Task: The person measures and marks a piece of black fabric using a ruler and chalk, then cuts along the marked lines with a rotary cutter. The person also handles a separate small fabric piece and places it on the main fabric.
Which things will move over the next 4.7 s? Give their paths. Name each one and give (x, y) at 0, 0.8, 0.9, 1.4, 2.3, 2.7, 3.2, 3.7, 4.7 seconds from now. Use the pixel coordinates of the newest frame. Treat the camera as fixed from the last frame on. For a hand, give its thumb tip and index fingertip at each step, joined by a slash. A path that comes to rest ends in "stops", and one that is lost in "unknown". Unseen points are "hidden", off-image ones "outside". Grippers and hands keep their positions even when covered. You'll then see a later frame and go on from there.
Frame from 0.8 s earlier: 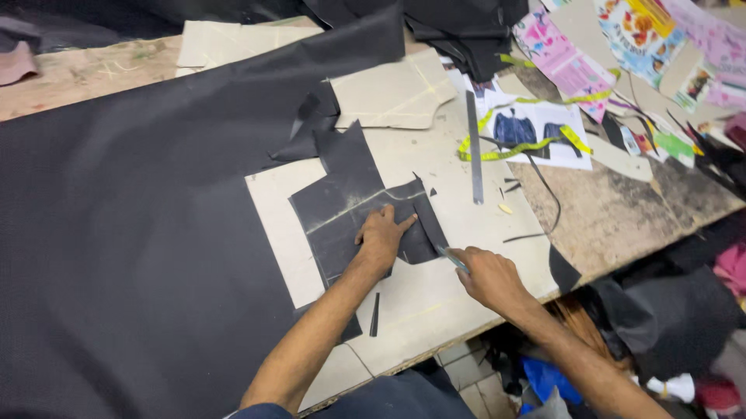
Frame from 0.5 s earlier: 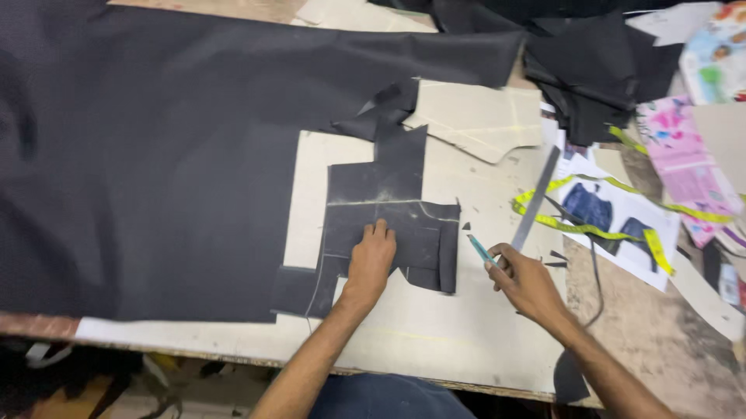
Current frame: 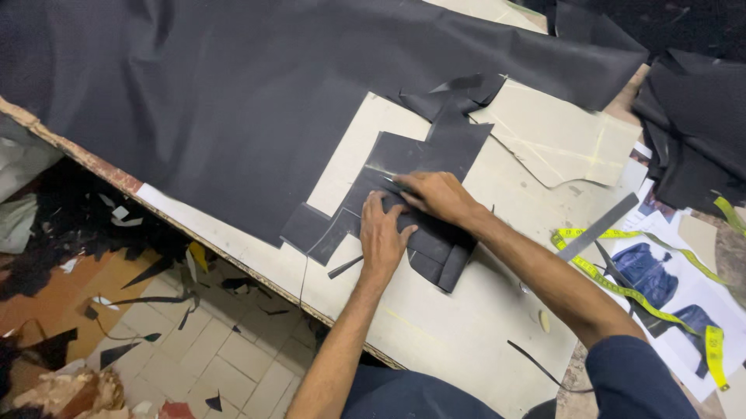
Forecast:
teal utility knife: (402, 182) (371, 174) (385, 184) (488, 240) (549, 182) (417, 240) (420, 239) (426, 242) (419, 286)
large chalk-marked black fabric offcut: (434, 156) (434, 156) (434, 156) (434, 156) (480, 175) (479, 166) stops
left hand: (415, 228)/(397, 202) (428, 236)/(367, 179) (427, 238)/(367, 181) (425, 237)/(364, 181) (426, 228)/(373, 181) (400, 222)/(370, 176) (407, 235)/(373, 175) (408, 238)/(373, 175) (405, 241)/(419, 221)
right hand: (405, 195)/(397, 176) (387, 186)/(373, 173) (400, 195)/(385, 181) (505, 256)/(483, 237) (547, 207)/(551, 192) (434, 248)/(423, 235) (432, 246)/(418, 235) (442, 254)/(428, 242) (414, 296)/(425, 283)

